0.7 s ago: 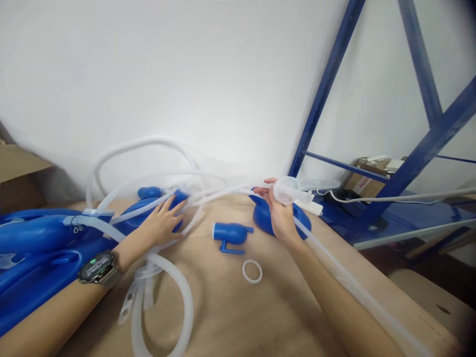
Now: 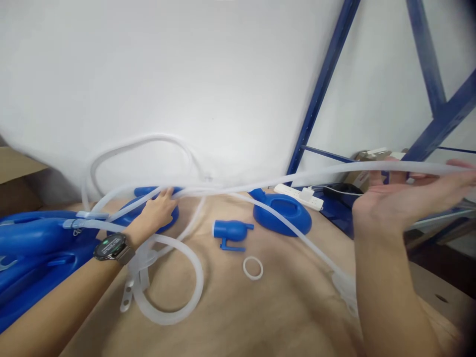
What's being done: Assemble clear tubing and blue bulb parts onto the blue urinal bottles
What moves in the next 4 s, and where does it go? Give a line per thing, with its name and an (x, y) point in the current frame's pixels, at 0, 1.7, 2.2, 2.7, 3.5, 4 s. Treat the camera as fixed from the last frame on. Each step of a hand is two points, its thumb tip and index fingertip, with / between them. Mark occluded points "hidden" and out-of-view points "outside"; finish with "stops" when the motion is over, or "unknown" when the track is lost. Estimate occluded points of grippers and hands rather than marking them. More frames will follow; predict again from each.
clear tube with cap: (275, 181) (241, 225) (236, 208) (218, 201) (247, 256) (247, 256)
clear tube with cap and clamp: (286, 222) (286, 222) (286, 222) (288, 240) (340, 162) (311, 202)
left hand: (166, 209)/(177, 204) (180, 230)/(192, 217) (151, 254)/(156, 240) (197, 198)/(194, 208) (192, 165)/(211, 158) (224, 175)/(225, 174)
right hand: outside/(445, 168) (368, 165)/(366, 163) (303, 162)/(297, 167) (248, 210)/(258, 213) (254, 218)/(251, 197) (278, 198)/(281, 190)

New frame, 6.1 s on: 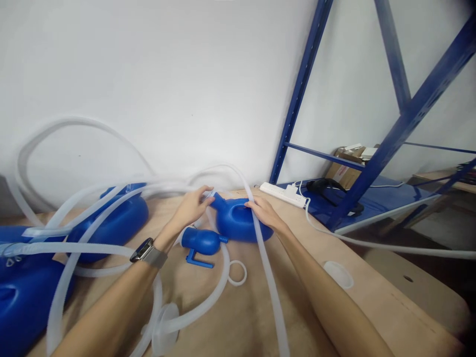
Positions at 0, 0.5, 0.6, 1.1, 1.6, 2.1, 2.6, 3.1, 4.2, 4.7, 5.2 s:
blue urinal bottle: (242, 220) (242, 220) (242, 219) (243, 215) (248, 210) (247, 212) (241, 217) (243, 216) (248, 213) (244, 216) (247, 219)
clear tube with cap and clamp: (251, 198) (252, 201) (252, 201) (252, 199) (253, 200) (253, 201) (253, 198) (254, 200) (244, 203) stops
left hand: (215, 197)/(215, 190) (213, 202)/(214, 195) (212, 204)/(214, 196) (212, 208)/(213, 193) (211, 208)/(211, 192) (217, 206)/(213, 194) (208, 216)/(207, 199) (211, 220)/(216, 204) (227, 204)/(221, 214) (228, 207)/(220, 214) (224, 206)/(224, 205)
right hand: (246, 202)/(244, 209) (247, 203)/(245, 209) (247, 203)/(245, 210) (246, 203)/(247, 209) (246, 202)/(245, 208) (247, 204)/(245, 208) (249, 206)/(247, 210) (249, 207)/(246, 210) (229, 212)/(242, 217) stops

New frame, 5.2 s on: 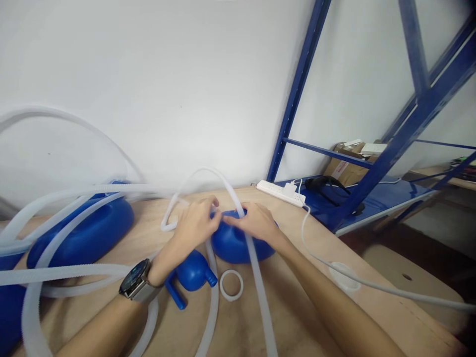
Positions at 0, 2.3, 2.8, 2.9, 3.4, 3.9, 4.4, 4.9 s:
blue urinal bottle: (241, 239) (277, 203) stops
blue bulb with handle: (192, 271) (197, 250) (198, 250) (195, 242) (169, 203) (176, 255) (201, 245) (162, 196)
clear tube with cap and clamp: (237, 203) (271, 207) (271, 207) (271, 207) (293, 194) (297, 196) (318, 214) (331, 215)
left hand: (217, 210)/(218, 207) (186, 253)/(196, 234) (189, 254)/(196, 237) (194, 243)/(197, 226) (154, 188)/(160, 189) (178, 222)/(174, 194) (209, 231)/(195, 198) (141, 183)/(140, 175)

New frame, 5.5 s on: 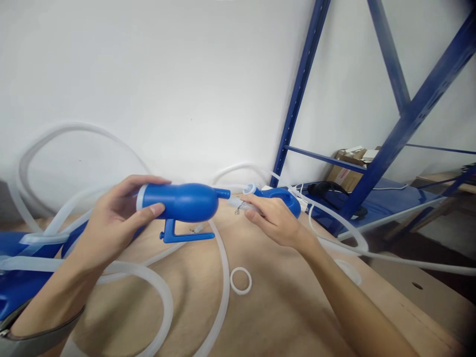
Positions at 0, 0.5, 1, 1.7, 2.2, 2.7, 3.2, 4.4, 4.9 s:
blue bulb with handle: (183, 203) (192, 228) (197, 228) (213, 244) (218, 270) (219, 273) (213, 243) (194, 227) (194, 229)
clear tube with cap and clamp: (331, 213) (332, 213) (334, 215) (336, 218) (337, 215) (337, 213) (337, 213) (353, 218) (354, 223)
left hand: (161, 198)/(163, 185) (170, 242)/(188, 222) (168, 235)/(209, 228) (202, 254)/(222, 230) (231, 298)/(227, 244) (221, 304)/(225, 246) (210, 255)/(224, 222) (204, 243)/(193, 200) (202, 244)/(196, 201)
right hand: (245, 205)/(235, 204) (256, 206)/(243, 210) (251, 209)/(271, 234) (251, 206)/(272, 233) (248, 217)/(274, 244) (247, 225)/(267, 252) (243, 207)/(264, 234) (228, 208)/(222, 214) (225, 214)/(222, 217)

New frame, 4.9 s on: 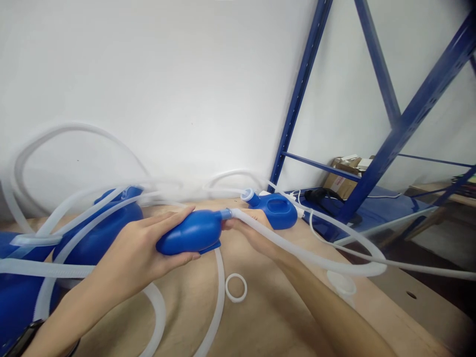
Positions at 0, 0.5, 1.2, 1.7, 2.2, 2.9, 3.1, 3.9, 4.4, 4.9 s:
blue bulb with handle: (191, 233) (192, 234) (196, 232) (199, 228) (196, 224) (186, 218) (186, 220) (214, 235) (203, 223) (205, 224)
clear tube with cap and clamp: (350, 231) (361, 225) (361, 231) (375, 208) (376, 200) (344, 232) (339, 232) (376, 253) (370, 257) (375, 214)
translucent round lid: (341, 282) (341, 282) (341, 282) (341, 282) (341, 282) (341, 282) (341, 282) (237, 289) (177, 236) (171, 218)
left hand: (198, 249)/(195, 206) (203, 252)/(194, 210) (201, 248)/(197, 207) (197, 235)/(200, 211) (181, 225)/(203, 210) (186, 225)/(186, 200) (189, 227)/(182, 200) (212, 242)/(203, 213) (194, 229)/(199, 208) (195, 218)/(182, 186)
right hand: (222, 219)/(219, 222) (222, 221)/(218, 221) (224, 223)/(224, 230) (230, 225)/(230, 233) (228, 223)/(232, 232) (255, 268)/(253, 267) (320, 271)/(317, 258) (250, 284)/(241, 298) (191, 229)/(196, 228) (198, 255)/(204, 197)

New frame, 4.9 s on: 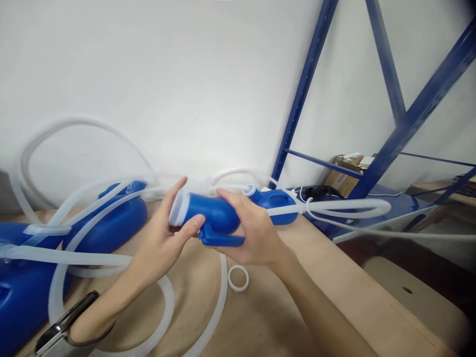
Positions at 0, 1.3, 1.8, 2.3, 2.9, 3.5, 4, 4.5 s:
blue bulb with handle: (210, 216) (215, 226) (212, 227) (213, 229) (203, 233) (207, 236) (203, 237) (200, 238)
clear tube with cap and clamp: (376, 206) (330, 165) (316, 168) (323, 162) (326, 168) (323, 165) stops
translucent round lid: (179, 208) (183, 218) (186, 223) (185, 219) (174, 229) (180, 231) (181, 231) (181, 235)
left hand: (200, 210)/(187, 179) (184, 223)/(199, 190) (197, 225)/(198, 193) (195, 220)/(191, 191) (194, 216)/(197, 220) (199, 219)/(210, 221) (204, 220)/(204, 218) (197, 223)/(202, 224)
right hand: (203, 245)/(209, 190) (219, 239)/(219, 191) (200, 244)/(199, 209) (197, 246)/(202, 212) (224, 229)/(210, 195) (222, 207)/(216, 226) (206, 230)/(201, 225) (210, 235)/(207, 231)

